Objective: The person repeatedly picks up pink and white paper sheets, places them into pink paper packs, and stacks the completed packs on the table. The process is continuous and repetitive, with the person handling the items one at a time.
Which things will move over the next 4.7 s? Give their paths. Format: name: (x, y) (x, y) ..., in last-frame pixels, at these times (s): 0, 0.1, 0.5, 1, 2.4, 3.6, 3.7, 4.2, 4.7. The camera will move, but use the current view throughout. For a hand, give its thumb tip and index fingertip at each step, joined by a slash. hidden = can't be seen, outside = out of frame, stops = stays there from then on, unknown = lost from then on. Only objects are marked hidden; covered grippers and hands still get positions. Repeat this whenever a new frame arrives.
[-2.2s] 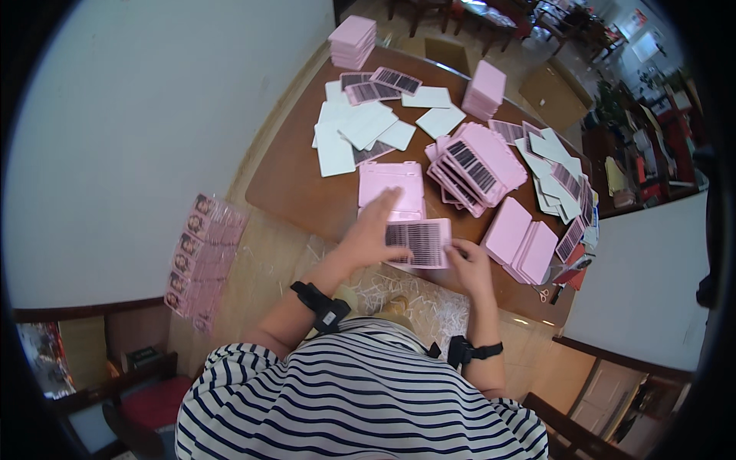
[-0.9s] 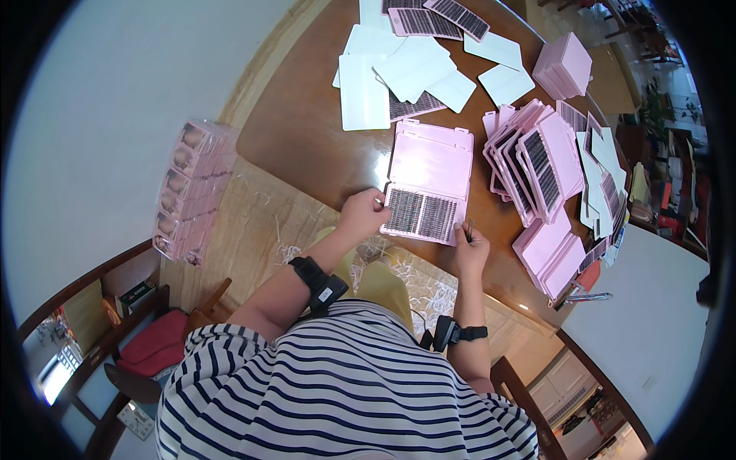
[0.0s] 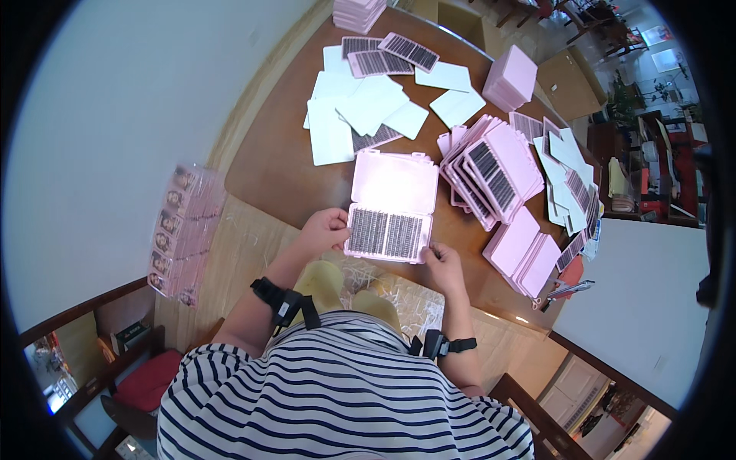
pink eyelash card with white back: (388, 235) (387, 231) (393, 228) (492, 184) (498, 176) stops
pink hinged case: (391, 208) (390, 205) (401, 200) (500, 164) (509, 169) stops
pink eyelash card with white back: (370, 106) (370, 106) (370, 106) (378, 98) (464, 273) (472, 297) (472, 300) (461, 274) (466, 272)
dark tweezers: (435, 252) (432, 243) (449, 220) hidden hidden (509, 271) (512, 275) hidden hidden
left hand: (350, 231)/(350, 226) (349, 229)/(350, 224) (354, 219)/(356, 214) (378, 121)/(362, 88) (474, 239)/(494, 215) (480, 253)/(510, 252) (478, 253)/(509, 254) (470, 233)/(488, 225) (477, 229)/(493, 223)
right hand: (422, 247)/(424, 255) (424, 245)/(428, 253) (436, 216)/(434, 223) (518, 213)/(519, 206) (468, 278)/(465, 277) (512, 277)/(512, 278) (515, 280)/(512, 282) (472, 320)/(474, 316) (450, 336)/(456, 329)

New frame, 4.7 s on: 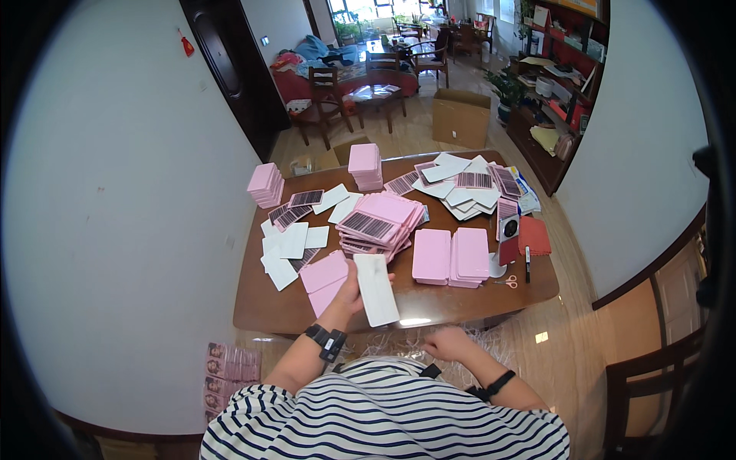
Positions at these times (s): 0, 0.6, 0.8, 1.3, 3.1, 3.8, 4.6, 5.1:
pink eyelash card with white back: (376, 290) (372, 291) (364, 292) (393, 310) (322, 289) (333, 279) (345, 281) (358, 297)
dark tweezers: hidden (412, 321) hidden hidden (354, 272) (362, 266) (374, 266) (389, 283)
left hand: (347, 256)/(376, 250) (340, 260)/(370, 254) (331, 261)/(361, 253) (375, 277)/(404, 272) (343, 298)/(327, 257) (331, 290)/(310, 262) (294, 291)/(299, 293) (321, 312)/(325, 315)
right hand: (423, 350)/(431, 345) (407, 330)/(410, 326) (427, 344)/(435, 339) (392, 281)/(395, 286) (346, 279)/(350, 281) (354, 271)/(357, 270) (365, 270)/(369, 268) (380, 287)/(382, 287)

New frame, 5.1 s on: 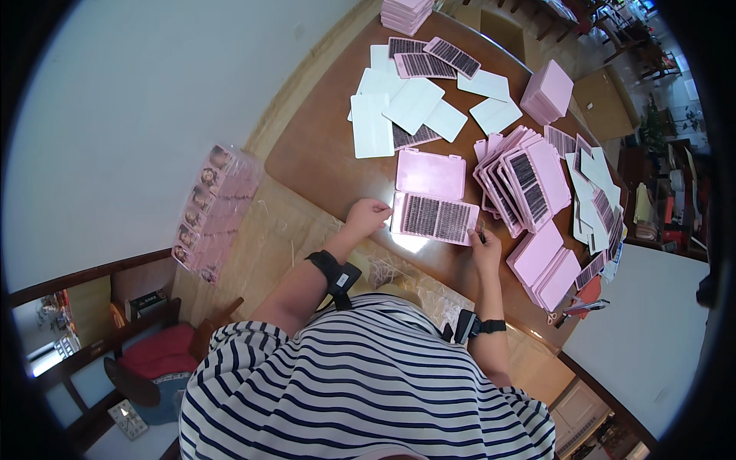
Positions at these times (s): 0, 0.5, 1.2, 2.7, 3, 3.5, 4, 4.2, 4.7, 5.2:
pink eyelash card with white back: (438, 219) (428, 217) (426, 217) (540, 181) (530, 189) stops
pink hinged case: (428, 193) (428, 195) (428, 195) (549, 170) (540, 180) stops
pink eyelash card with white back: (414, 105) (414, 105) (414, 105) (414, 105) (414, 105) (414, 105) (413, 98) (422, 117) (463, 227) (461, 258)
dark tweezers: (481, 235) (468, 228) (457, 223) (556, 224) (551, 222) (560, 245) (521, 298) (515, 295) (496, 284) (471, 271)
left hand: (390, 210)/(389, 212) (394, 212)/(392, 213) (395, 216)/(389, 212) (401, 198)/(400, 188) (396, 194)/(393, 189) (422, 141)/(423, 126) (419, 120)/(400, 78) (431, 141)/(414, 105) (457, 202)/(474, 210) (471, 228)/(465, 199)
right hand: (470, 231)/(470, 231) (457, 226)/(458, 227) (454, 226)/(458, 222) (551, 214)/(552, 207) (545, 225)/(553, 218) (557, 244)/(564, 234) (520, 295)/(526, 291) (503, 272)/(506, 270) (469, 243)/(464, 245) (466, 272)/(463, 271)

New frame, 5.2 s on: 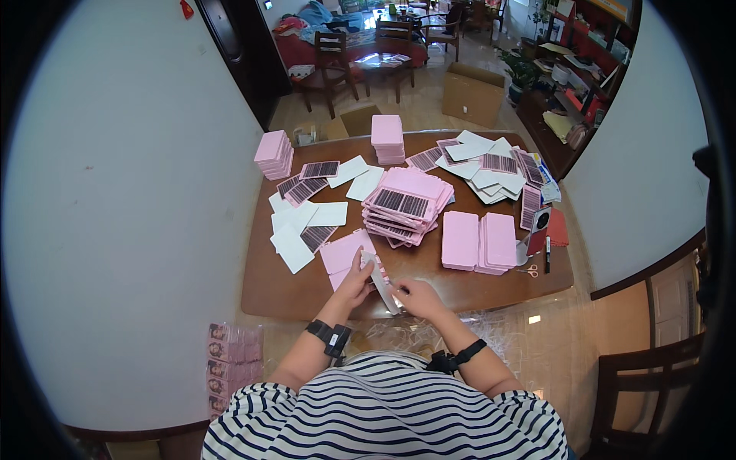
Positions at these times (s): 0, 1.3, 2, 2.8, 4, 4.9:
pink eyelash card with white back: (381, 283) (385, 293) (356, 279) stops
dark tweezers: (399, 287) (414, 266) (410, 281) (405, 297) (395, 281) (403, 273)
left hand: (372, 260)/(368, 250) (351, 263)/(385, 249) (326, 253)/(350, 240) (323, 259)/(347, 244) (325, 271)/(331, 283) (344, 297)/(340, 298)
right hand: (392, 289)/(397, 293) (411, 265)/(414, 267) (440, 329)/(446, 327) (396, 303)/(403, 308) (388, 284)/(389, 279) (396, 276)/(398, 276)

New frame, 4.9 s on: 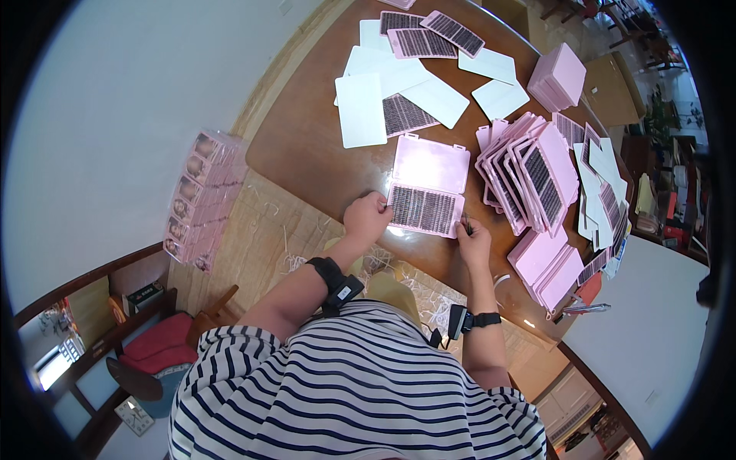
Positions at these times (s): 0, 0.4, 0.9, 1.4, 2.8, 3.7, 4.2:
pink eyelash card with white back: (425, 212) (424, 211) (423, 211) (425, 234) (316, 163) stops
pink hinged case: (428, 186) (427, 187) (427, 187) (424, 209) (296, 156) stops
pink hinged case: (537, 255) (537, 255) (537, 255) (537, 255) (542, 250) (505, 302) (494, 298)
dark tweezers: (467, 227) (465, 225) (467, 222) (464, 233) (532, 259) hidden hidden
left hand: (390, 209)/(383, 205) (388, 209)/(384, 203) (388, 208)/(382, 204) (392, 217)/(396, 213) (375, 185)/(367, 183) (499, 297)/(510, 263) (503, 279)/(502, 269)
right hand: (457, 224)/(459, 223) (456, 223)/(458, 222) (465, 221)/(467, 222) (457, 236)/(457, 229) (518, 254)/(533, 267) (507, 290)/(503, 272) (490, 274)/(496, 258)

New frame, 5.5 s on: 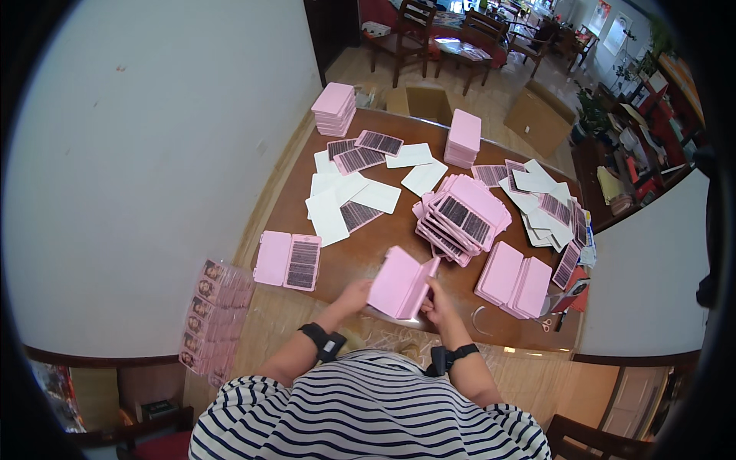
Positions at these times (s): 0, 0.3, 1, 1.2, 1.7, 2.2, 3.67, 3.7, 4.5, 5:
pink hinged case: (532, 286) (532, 286) (532, 286) (533, 286) (490, 284) (458, 299) (411, 291) stops
pink hinged case: hidden hidden hidden hidden (530, 288) (530, 288) (530, 288) (530, 288) (531, 287) (483, 296)
dark tweezers: hidden hidden (526, 318) (518, 316) (496, 307) (467, 295) (461, 299) (461, 299) hidden hidden
left hand: (375, 285)/(382, 286) (362, 290)/(372, 290) (345, 280)/(342, 275) (361, 277)/(359, 272) (490, 294)/(471, 268) (454, 316)/(462, 276) (369, 288)/(377, 290) (365, 289)/(375, 290) (382, 271)/(377, 264) (487, 303)/(476, 274)
right hand: (426, 276)/(422, 284) (433, 300)/(431, 309) (514, 311)/(532, 317) (520, 303)/(534, 313) (487, 316)/(497, 315) (451, 301)/(450, 285) (443, 291)/(435, 298) (448, 293)/(442, 301) (527, 303)/(539, 309) (466, 330)/(478, 318)

